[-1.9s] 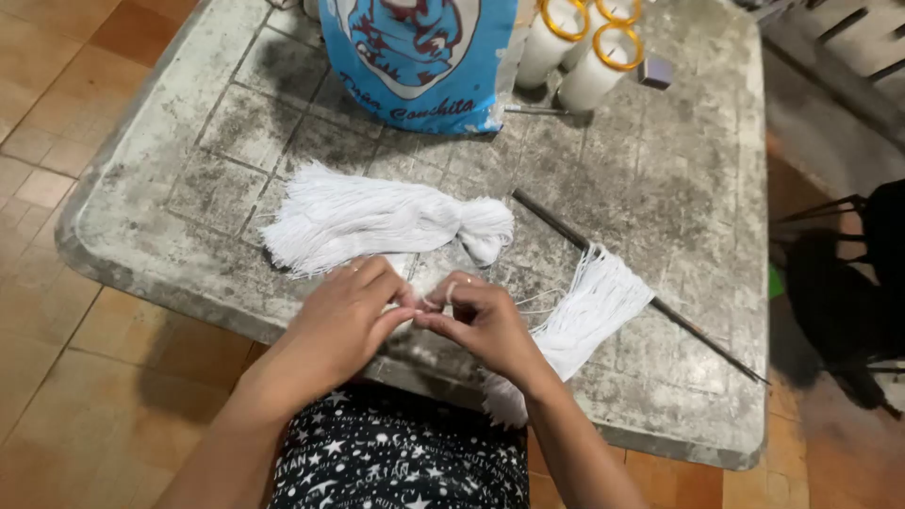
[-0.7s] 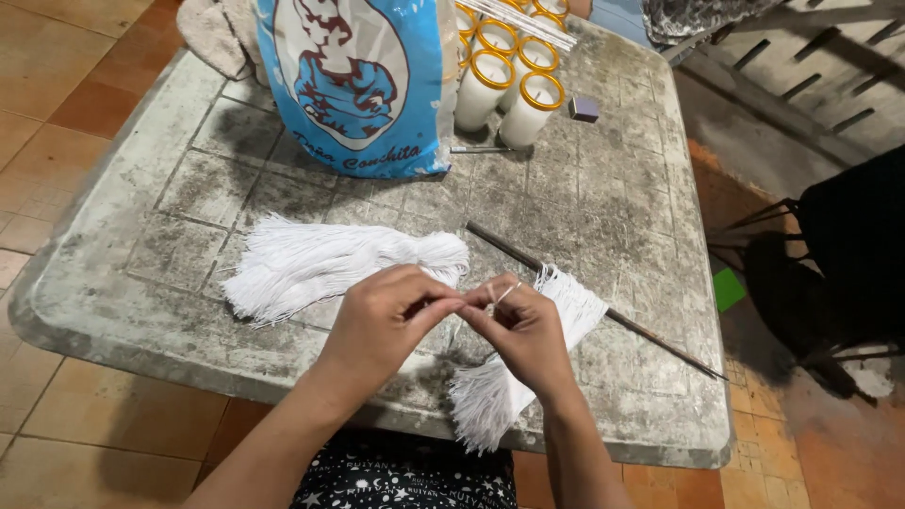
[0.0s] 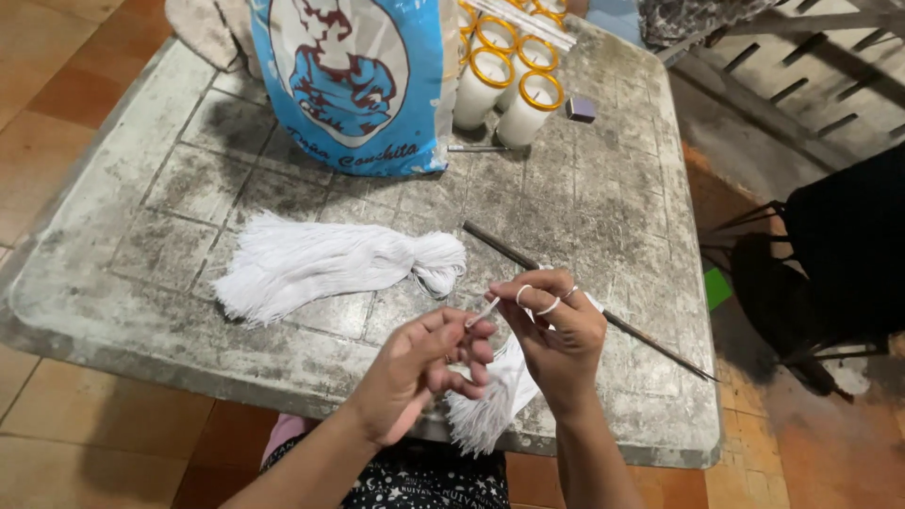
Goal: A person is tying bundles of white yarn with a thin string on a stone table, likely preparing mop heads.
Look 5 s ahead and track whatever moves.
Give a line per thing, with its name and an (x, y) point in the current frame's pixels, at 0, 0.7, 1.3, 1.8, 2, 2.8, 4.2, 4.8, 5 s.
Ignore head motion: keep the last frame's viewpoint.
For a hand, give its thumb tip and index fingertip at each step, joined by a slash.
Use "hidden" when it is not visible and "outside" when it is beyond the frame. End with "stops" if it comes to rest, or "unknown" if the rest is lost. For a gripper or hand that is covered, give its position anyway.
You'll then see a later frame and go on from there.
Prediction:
thin white string strands: (492, 307) (480, 327) (484, 347) (526, 306) (524, 308) (499, 311) (489, 324) (480, 332) (467, 337)
left hand: (462, 327)/(489, 331) (483, 324)/(491, 317) (491, 338)/(511, 327) (518, 338)/(506, 322) (517, 319)/(510, 312) (496, 322)/(489, 323) (480, 321)/(489, 305) (437, 360)/(430, 390) (400, 357)/(396, 386)
right hand: (499, 297)/(497, 289) (502, 329)/(507, 327) (498, 345)/(504, 336) (523, 301)/(524, 295) (517, 308)/(520, 304) (507, 305)/(503, 316) (476, 346)/(482, 350) (526, 274)/(503, 271) (523, 269)/(517, 273)

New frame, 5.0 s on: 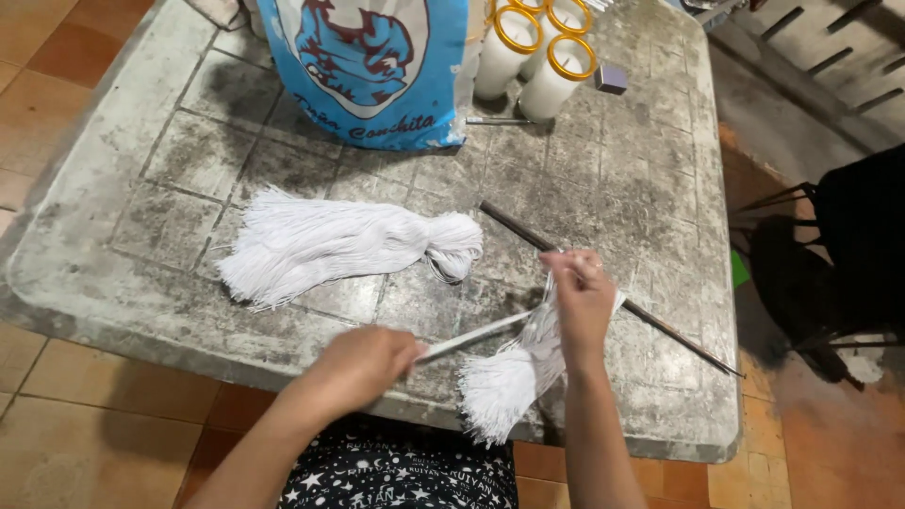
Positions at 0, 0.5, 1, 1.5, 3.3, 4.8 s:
thin white string strands: (488, 329) (479, 309) (476, 311) (476, 313) hidden (433, 310)
left hand: (418, 349)/(414, 379) (430, 248)/(440, 243) (430, 260)/(447, 254) (437, 267)/(453, 250) (421, 260)/(445, 240) (399, 311)/(391, 311)
right hand: (549, 258)/(543, 263) (463, 275)/(460, 266) (471, 276)/(473, 273) (467, 272)/(471, 266) unknown

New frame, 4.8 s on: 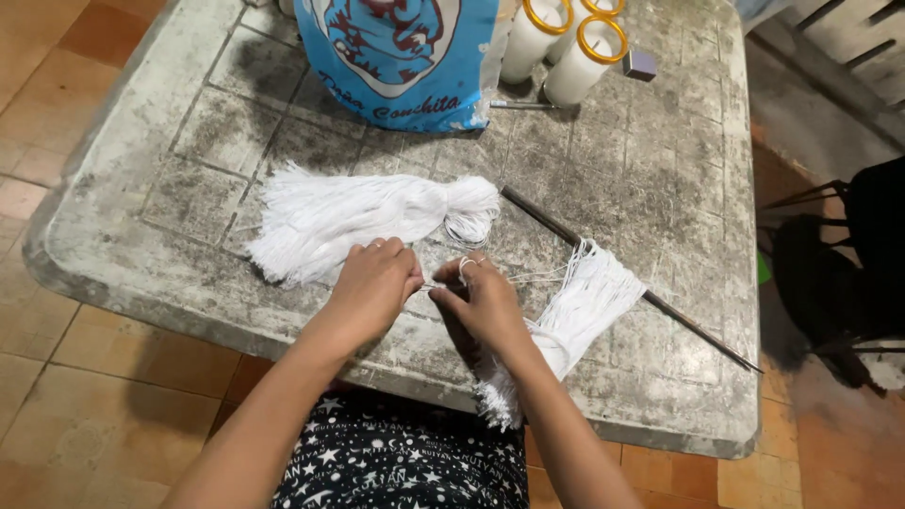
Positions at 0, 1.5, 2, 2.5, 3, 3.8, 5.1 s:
thin white string strands: (450, 286) (494, 276) (488, 274) (544, 258) (480, 328) (514, 278) (519, 280)
left hand: (416, 285)/(408, 285) (489, 278)/(480, 264) (465, 253)/(473, 256) (447, 278)/(463, 290) (450, 234)/(453, 236) (506, 307)/(512, 306) (513, 274)/(508, 274)
right hand: (433, 299)/(440, 283) (478, 287)/(481, 277) (474, 287)/(480, 278) (610, 244)/(610, 249) (702, 274)/(675, 285) (502, 271)/(502, 272) (516, 285)/(518, 288)

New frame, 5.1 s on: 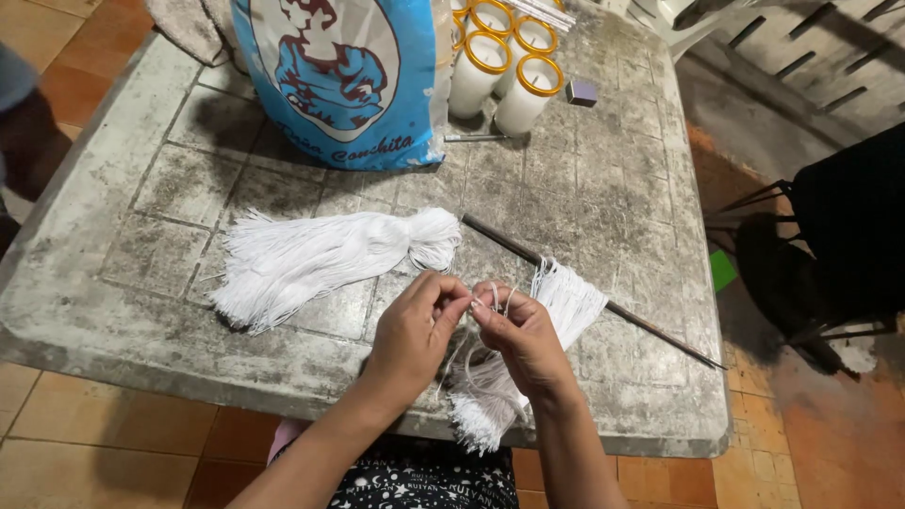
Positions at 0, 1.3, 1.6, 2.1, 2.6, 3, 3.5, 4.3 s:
thin white string strands: (477, 304) (472, 305) (477, 311) (476, 306) (504, 320) (496, 317) (453, 331) (459, 328)
left hand: (468, 298)/(465, 299) (443, 293)/(447, 296) (467, 323)/(469, 328) (467, 303)/(463, 300) (468, 339)/(473, 365) (476, 329)/(477, 344) (424, 270)/(424, 262) (404, 257)/(422, 242)
right hand: (474, 309)/(477, 311) (476, 309)/(475, 307) (493, 298)/(474, 301) (459, 320)/(463, 330) (546, 263)/(510, 239) (510, 276)/(476, 263) (443, 266)/(450, 259) (477, 325)/(476, 324)

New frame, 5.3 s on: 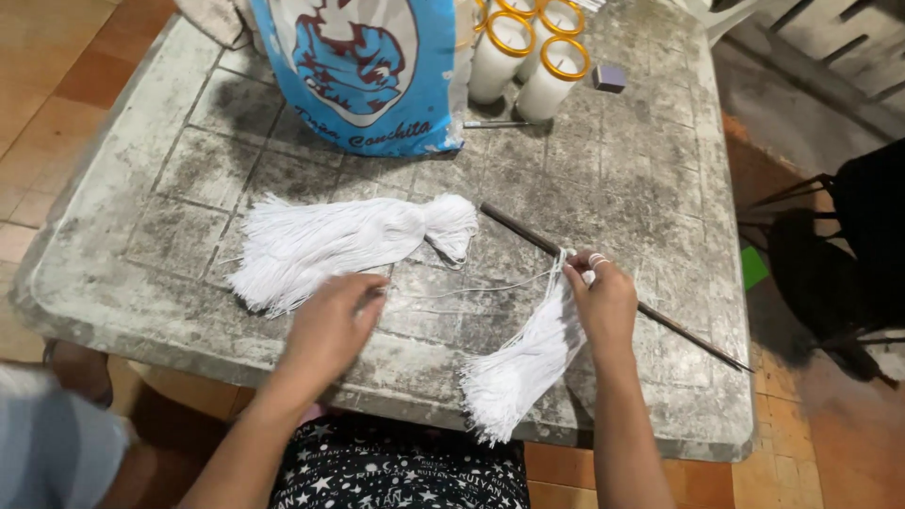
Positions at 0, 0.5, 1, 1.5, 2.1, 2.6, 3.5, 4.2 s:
thin white string strands: (484, 288) (440, 291) (441, 291) (439, 295) (451, 300) (502, 272) (488, 318) (517, 310)
left hand: (379, 308)/(391, 290) (390, 297)/(382, 294) (390, 349)/(381, 322) (380, 282)/(389, 281) (442, 294)/(441, 295) (427, 298)/(446, 317) (475, 329)/(483, 334) (501, 359)/(500, 362)
right hand: (563, 270)/(574, 266) (412, 328)/(420, 304) (410, 327)/(416, 301) (415, 319)/(420, 310) (438, 317)/(442, 309) (556, 251)/(568, 252) (474, 312)/(467, 303) (504, 305)/(514, 301)

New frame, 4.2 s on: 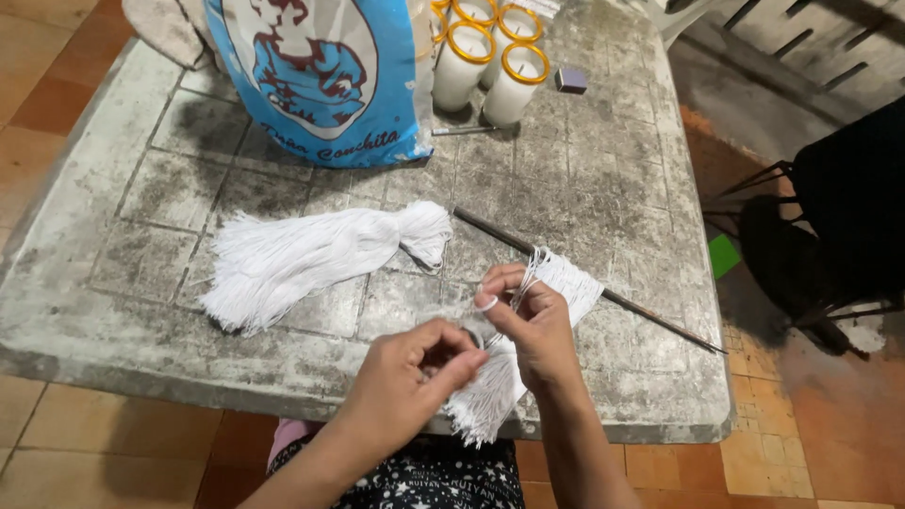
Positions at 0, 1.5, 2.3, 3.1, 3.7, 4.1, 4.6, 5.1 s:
thin white string strands: (489, 307) (456, 308) (456, 301) (481, 324) (461, 341) (455, 331) (503, 291) (467, 292)
left hand: (476, 356)/(476, 359) (436, 293)/(429, 279) (444, 314)/(446, 297) (424, 363)/(421, 392) (409, 238)/(423, 230) (396, 240)/(414, 228) (457, 274)/(486, 264) (374, 319)/(398, 299)
right hand: (476, 303)/(486, 298) (465, 307)/(471, 320) (448, 314)/(449, 311) (554, 253)/(532, 246) (435, 257)/(446, 263) (448, 299)/(460, 294) (470, 314)/(481, 302) (554, 266)/(555, 259)

